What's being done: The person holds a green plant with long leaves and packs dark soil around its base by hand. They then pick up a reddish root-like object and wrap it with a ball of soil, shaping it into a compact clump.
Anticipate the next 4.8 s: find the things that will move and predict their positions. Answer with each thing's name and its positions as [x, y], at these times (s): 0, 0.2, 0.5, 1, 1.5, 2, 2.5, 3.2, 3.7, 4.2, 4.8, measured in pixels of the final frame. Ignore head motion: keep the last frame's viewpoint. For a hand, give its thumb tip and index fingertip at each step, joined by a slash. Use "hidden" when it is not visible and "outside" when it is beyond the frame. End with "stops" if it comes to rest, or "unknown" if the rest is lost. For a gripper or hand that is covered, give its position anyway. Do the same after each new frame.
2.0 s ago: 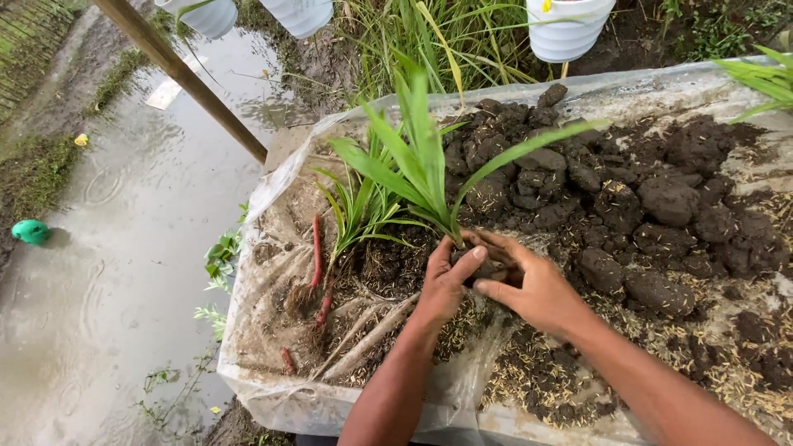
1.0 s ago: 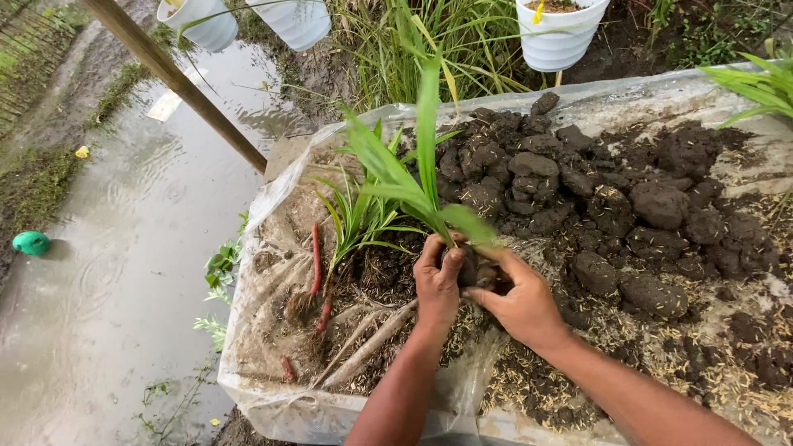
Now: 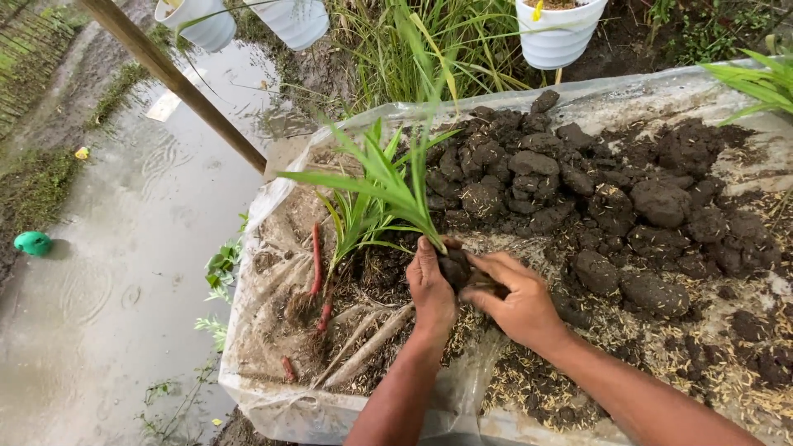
long-leaved green plant with soil ball: [420, 217] [414, 219] [422, 219] [416, 218] [434, 221] [444, 222] [449, 229] [462, 244] [471, 246] [436, 225] [448, 212]
left hand: [421, 241]/[455, 245] [417, 240]/[452, 240] [422, 241]/[456, 242] [419, 244]/[453, 245] [430, 249]/[462, 253] [441, 253]/[468, 262] [433, 254]/[431, 224] [443, 262]/[417, 222] [451, 264]/[427, 224] [433, 248]/[426, 222] [456, 239]/[478, 238]
right hand: [465, 293]/[467, 261] [464, 291]/[474, 256] [465, 287]/[472, 266] [471, 288]/[473, 272] [481, 273]/[480, 267] [475, 278]/[477, 276] [477, 275]/[471, 263] [485, 283]/[483, 266] [493, 272]/[478, 258] [473, 288]/[472, 253] [483, 274]/[497, 219]

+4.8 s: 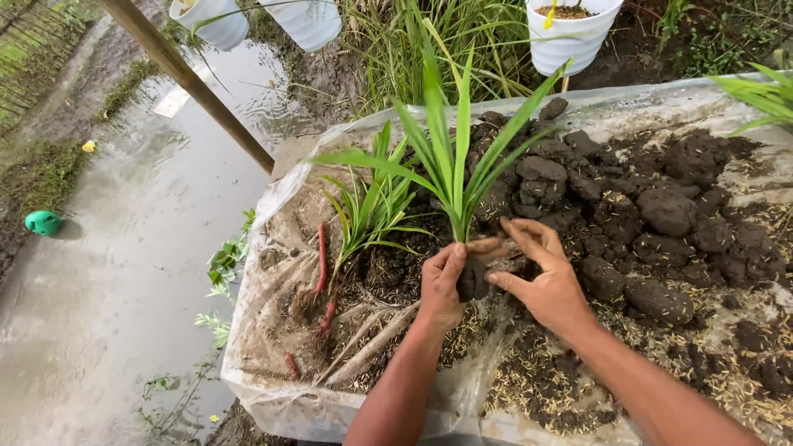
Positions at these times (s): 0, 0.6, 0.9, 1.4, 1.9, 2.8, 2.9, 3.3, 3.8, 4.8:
long-leaved green plant with soil ball: [457, 214] [467, 221] [474, 222] [460, 214] [461, 217] [484, 225] [482, 226] [484, 232] [484, 232] [469, 240]
left hand: [464, 241]/[486, 241] [475, 247]/[485, 261] [483, 250]/[489, 263] [464, 242]/[477, 263] [465, 246]/[479, 263] [459, 255]/[489, 263] [460, 254]/[489, 264] [459, 255]/[466, 224] [458, 263]/[453, 221] [460, 265]/[459, 215]
right hand: [490, 276]/[505, 222] [484, 305]/[483, 249] [479, 306]/[482, 254] [480, 315]/[484, 259] [481, 311]/[483, 255] [473, 291]/[479, 257] [478, 287]/[480, 257] [485, 278]/[483, 255] [482, 291]/[481, 262] [489, 286]/[486, 258]

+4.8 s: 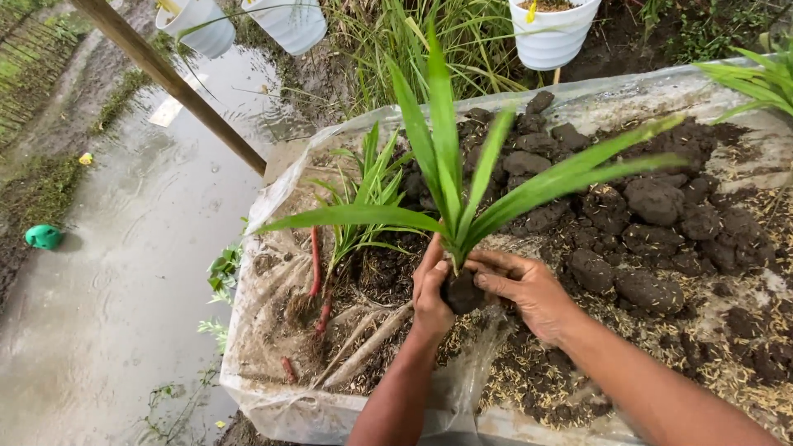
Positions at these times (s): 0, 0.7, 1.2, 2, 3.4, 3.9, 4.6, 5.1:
long-leaved green plant with soil ball: [456, 238] [469, 242] [463, 233] [438, 224] [458, 219] [459, 219] [471, 226] [452, 219]
left hand: [448, 264]/[446, 214] [461, 280]/[455, 227] [443, 269]/[428, 218] [435, 246]/[448, 225] [455, 249]/[474, 270] [457, 255]/[475, 269] [458, 258]/[476, 259] [447, 251]/[466, 265]
right hand: [478, 283]/[474, 256] [482, 285]/[478, 258] [472, 293]/[464, 267] [469, 291]/[475, 247] [470, 304]/[465, 253] [471, 297]/[469, 257] [476, 288]/[469, 257] [471, 315]/[468, 262]

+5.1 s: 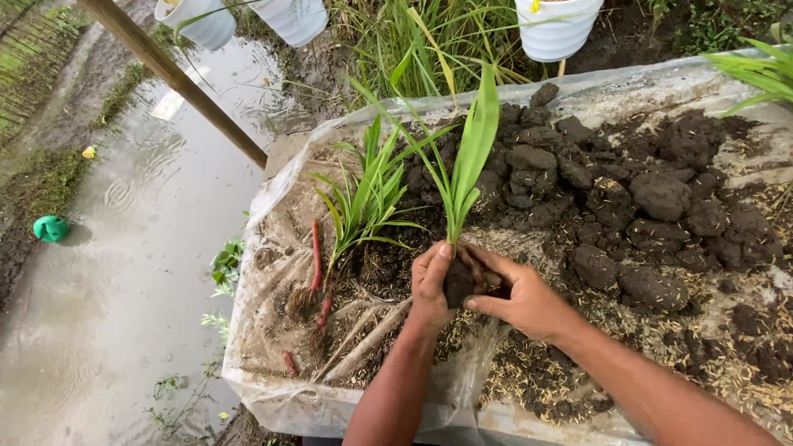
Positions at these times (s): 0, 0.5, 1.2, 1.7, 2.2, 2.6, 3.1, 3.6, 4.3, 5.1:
long-leaved green plant with soil ball: [454, 216] [462, 217] [423, 210] [424, 222] [427, 222] [410, 215] [404, 218] [412, 218] [426, 217] [432, 218]
left hand: [449, 248]/[468, 262] [456, 246]/[474, 263] [438, 243]/[458, 232] [461, 238]/[469, 258] [460, 240]/[473, 260] [431, 239]/[458, 223] [448, 244]/[457, 258] [442, 238]/[454, 265] [448, 240]/[468, 268] [456, 245]/[478, 269]
right hand: [472, 312]/[469, 259] [471, 303]/[470, 256] [477, 293]/[475, 259] [475, 293]/[472, 275] [471, 290]/[470, 271] [472, 293]/[468, 251] [464, 299]/[464, 271] [462, 301]/[482, 239] [464, 306]/[466, 254] [462, 313]/[466, 256]

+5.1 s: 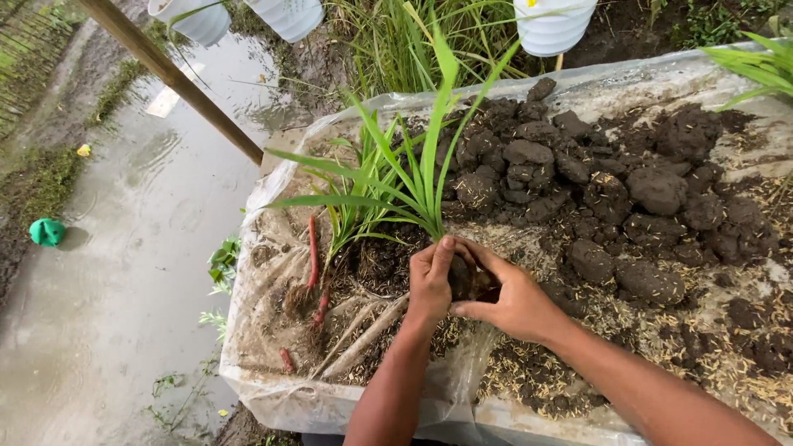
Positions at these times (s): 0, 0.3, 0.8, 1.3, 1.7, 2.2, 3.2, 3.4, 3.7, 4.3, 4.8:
long-leaved green plant with soil ball: [430, 213] [431, 213] [450, 227] [454, 230] [462, 230] [435, 227] [445, 208] [447, 208] [444, 206] [449, 209] [456, 203]
left hand: [454, 241]/[476, 264] [440, 239]/[478, 259] [440, 248]/[487, 249] [448, 260]/[428, 210] [463, 265]/[437, 212] [444, 250]/[438, 218] [441, 236]/[473, 229] [441, 239]/[475, 229] [442, 236]/[475, 225] [436, 240]/[471, 216] [435, 233]/[465, 241]
right hand: [460, 309]/[464, 251] [463, 299]/[466, 251] [475, 281]/[469, 246] [473, 278]/[464, 247] [474, 277]/[467, 247] [463, 285]/[462, 240] [472, 297]/[471, 243] [466, 299]/[467, 247] [473, 304]/[471, 251] [474, 281]/[470, 242] [474, 272]/[476, 246]

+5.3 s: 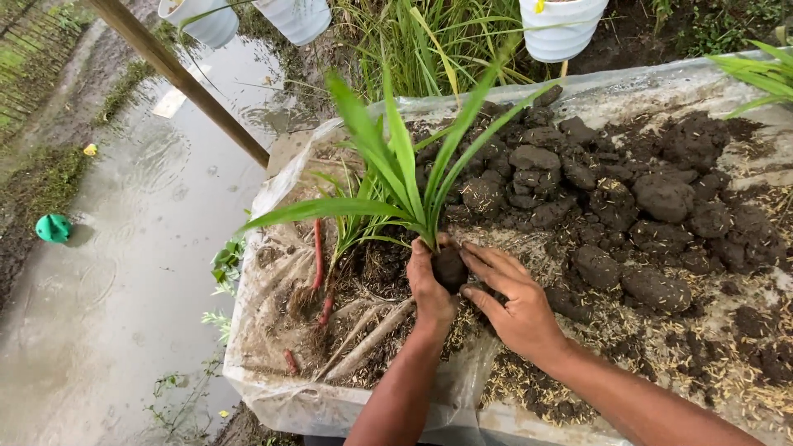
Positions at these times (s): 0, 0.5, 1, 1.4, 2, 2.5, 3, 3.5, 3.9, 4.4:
long-leaved green plant with soil ball: [424, 221] [445, 234] [447, 229] [447, 227] [449, 214] [444, 217] [430, 209] [444, 222] [459, 224] [487, 226]
left hand: [415, 244]/[450, 240] [438, 248]/[470, 259] [429, 249]/[447, 234] [433, 255]/[442, 229] [440, 245]/[452, 211] [421, 240]/[469, 217] [439, 243]/[461, 256] [455, 248]/[466, 265] [471, 249]/[478, 264] [478, 257]/[481, 236]
right hand: [470, 290]/[466, 260] [480, 292]/[479, 259] [476, 284]/[466, 253] [472, 291]/[460, 257] [475, 284]/[465, 251] [479, 294]/[474, 250] [476, 283]/[478, 253] [483, 290]/[481, 254] [473, 299]/[477, 258] [500, 251]/[472, 236]

